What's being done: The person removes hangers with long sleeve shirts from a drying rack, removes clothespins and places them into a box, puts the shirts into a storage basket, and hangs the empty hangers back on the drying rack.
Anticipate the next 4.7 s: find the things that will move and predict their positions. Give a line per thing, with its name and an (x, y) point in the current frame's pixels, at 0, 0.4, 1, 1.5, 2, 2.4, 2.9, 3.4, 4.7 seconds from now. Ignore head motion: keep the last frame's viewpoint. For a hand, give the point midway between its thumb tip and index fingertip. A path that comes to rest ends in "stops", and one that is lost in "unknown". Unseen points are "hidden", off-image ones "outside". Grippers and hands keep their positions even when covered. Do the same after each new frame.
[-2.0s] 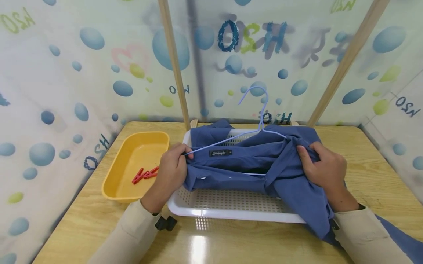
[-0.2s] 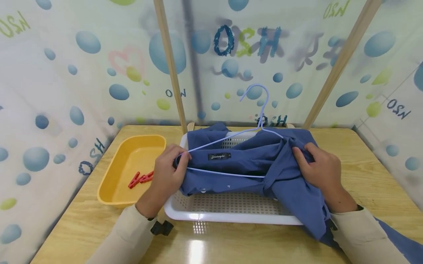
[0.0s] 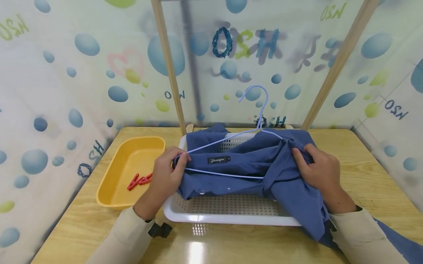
light blue wire hanger: (252, 147) (251, 147) (240, 145) (238, 145) (234, 143) (217, 135) (204, 127) (196, 119) (281, 120)
left hand: (184, 157) (181, 155) (170, 147) (167, 146) (159, 142) (140, 136) (121, 130) (107, 120) (192, 136)
right hand: (297, 155) (295, 155) (288, 159) (289, 161) (289, 163) (289, 163) (286, 158) (291, 149) (328, 149)

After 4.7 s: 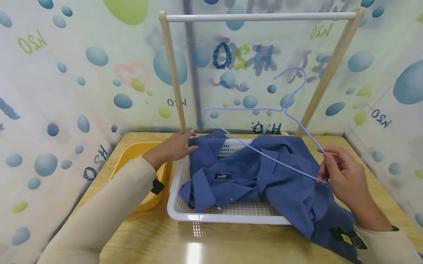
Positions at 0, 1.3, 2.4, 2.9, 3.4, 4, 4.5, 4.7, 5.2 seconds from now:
light blue wire hanger: (276, 126) (273, 125) (285, 118) (284, 119) (282, 120) (285, 119) (297, 114) (300, 112) (304, 111)
dark blue long sleeve shirt: (261, 176) (260, 176) (257, 166) (256, 168) (262, 176) (263, 177) (269, 179) stops
left hand: (194, 140) (197, 137) (192, 109) (198, 132) (204, 161) (212, 152) (259, 148) (264, 146) (275, 144)
right hand: (317, 153) (310, 150) (319, 146) (318, 147) (316, 147) (320, 146) (330, 143) (333, 143) (338, 141)

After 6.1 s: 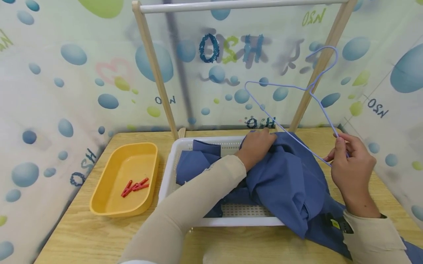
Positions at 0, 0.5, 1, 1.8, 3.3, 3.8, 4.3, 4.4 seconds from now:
dark blue long sleeve shirt: (264, 178) (264, 178) (265, 173) (241, 165) (243, 177) stops
left hand: (267, 141) (270, 139) (260, 130) (214, 94) (223, 168) (225, 174) (227, 176) (230, 175)

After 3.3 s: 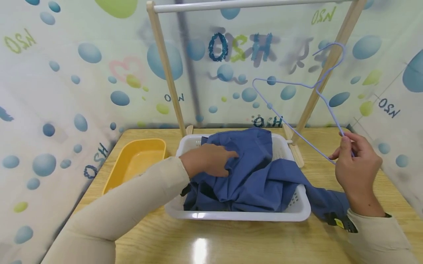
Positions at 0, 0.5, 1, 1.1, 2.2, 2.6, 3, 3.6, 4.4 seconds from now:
light blue wire hanger: (305, 104) (304, 105) (302, 106) (301, 106) (300, 107) (301, 106) (300, 107) (300, 109) (298, 109)
dark blue long sleeve shirt: (250, 174) (251, 175) (251, 176) (251, 176) (251, 174) (249, 176) (247, 177) (244, 174) (239, 173)
left hand: (230, 164) (231, 171) (234, 172) (236, 172) (285, 175) (279, 165) (264, 156) (232, 154) (211, 159)
right hand: (340, 134) (339, 135) (337, 135) (337, 135) (335, 136) (336, 136) (336, 136) (335, 136) (331, 137)

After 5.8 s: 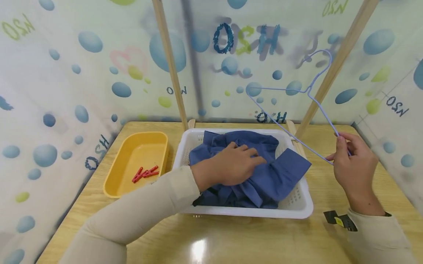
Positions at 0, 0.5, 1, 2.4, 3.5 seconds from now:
left hand: (256, 164) (254, 186) (253, 180) (198, 167) unknown

